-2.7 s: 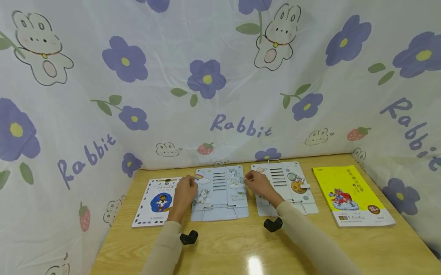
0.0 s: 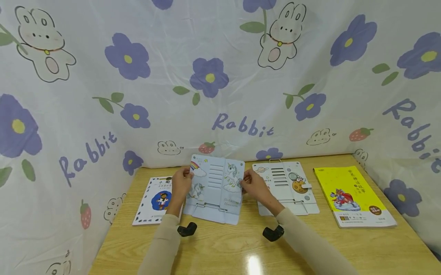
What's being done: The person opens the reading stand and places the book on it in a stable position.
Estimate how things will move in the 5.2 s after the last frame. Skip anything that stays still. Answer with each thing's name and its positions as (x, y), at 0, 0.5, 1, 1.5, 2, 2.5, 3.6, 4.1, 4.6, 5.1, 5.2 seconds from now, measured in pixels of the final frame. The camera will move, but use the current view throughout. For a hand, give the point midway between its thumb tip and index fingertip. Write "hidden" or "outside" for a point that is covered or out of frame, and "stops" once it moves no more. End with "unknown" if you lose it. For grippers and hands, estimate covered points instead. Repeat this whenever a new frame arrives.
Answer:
left hand: (187, 169) (186, 168) (185, 166) (187, 165) (185, 156) (202, 162) (208, 178) stops
right hand: (234, 179) (230, 186) (221, 199) (215, 206) (215, 206) (215, 205) (223, 197) (233, 175) (237, 169) (238, 173) (238, 173)

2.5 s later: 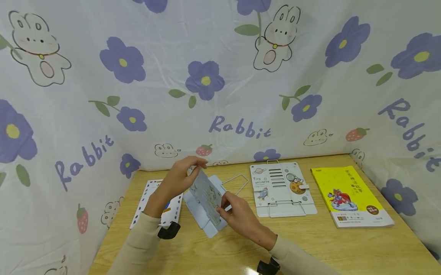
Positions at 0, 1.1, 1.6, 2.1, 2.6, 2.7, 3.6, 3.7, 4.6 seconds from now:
left hand: (199, 164) (205, 180) stops
right hand: (213, 208) (221, 200) (231, 177) (234, 171) (236, 174) (236, 174) (235, 173) stops

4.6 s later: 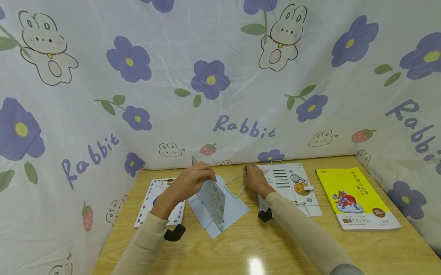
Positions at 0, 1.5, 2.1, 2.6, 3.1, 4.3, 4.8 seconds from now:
left hand: (207, 178) (210, 177) (216, 174) (222, 172) (224, 172) (213, 161) (196, 161)
right hand: (237, 171) (225, 187) (222, 191) (224, 189) (222, 188) (229, 195) (232, 204)

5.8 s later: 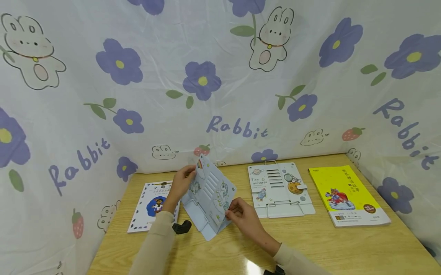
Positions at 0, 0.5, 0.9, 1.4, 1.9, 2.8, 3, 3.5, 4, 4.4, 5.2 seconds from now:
light blue unicorn reading stand: (209, 194) (209, 194) (210, 192) (213, 189) (215, 184) (214, 177) stops
left hand: (191, 168) (191, 168) (190, 167) (188, 168) (186, 169) (184, 169) (184, 169) (184, 168) (185, 168) (184, 168) (170, 175)
right hand: (220, 209) (221, 208) (224, 204) (229, 195) (234, 184) (234, 171) (234, 169) (234, 167) (234, 168) (234, 168) (219, 180)

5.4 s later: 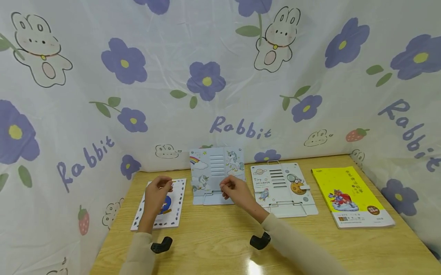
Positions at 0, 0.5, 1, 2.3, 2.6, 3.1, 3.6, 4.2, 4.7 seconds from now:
white book with blue circle illustration: (163, 204) (163, 204) (163, 204) (166, 205) (166, 205) (165, 205) (166, 203) (170, 196) (180, 185)
left hand: (167, 179) (152, 188) (144, 195) (140, 203) (140, 202) (139, 199) (140, 195) (143, 189) (152, 180)
right hand: (215, 185) (197, 196) (187, 198) (182, 204) (184, 204) (183, 203) (182, 202) (187, 195) (198, 183)

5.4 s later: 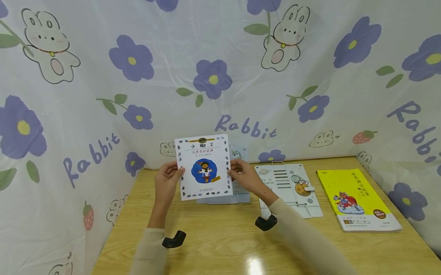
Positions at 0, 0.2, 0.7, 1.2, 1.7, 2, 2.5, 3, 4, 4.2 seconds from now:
white book with blue circle illustration: (204, 168) (210, 164) (218, 156) (221, 154) (221, 158) (221, 162) (221, 163) (221, 167) stops
left hand: (177, 165) (183, 161) (191, 154) (195, 152) (196, 155) (196, 158) (195, 159) (195, 164) stops
right hand: (222, 167) (227, 164) (235, 157) (238, 156) (237, 159) (236, 162) (236, 164) (235, 166) stops

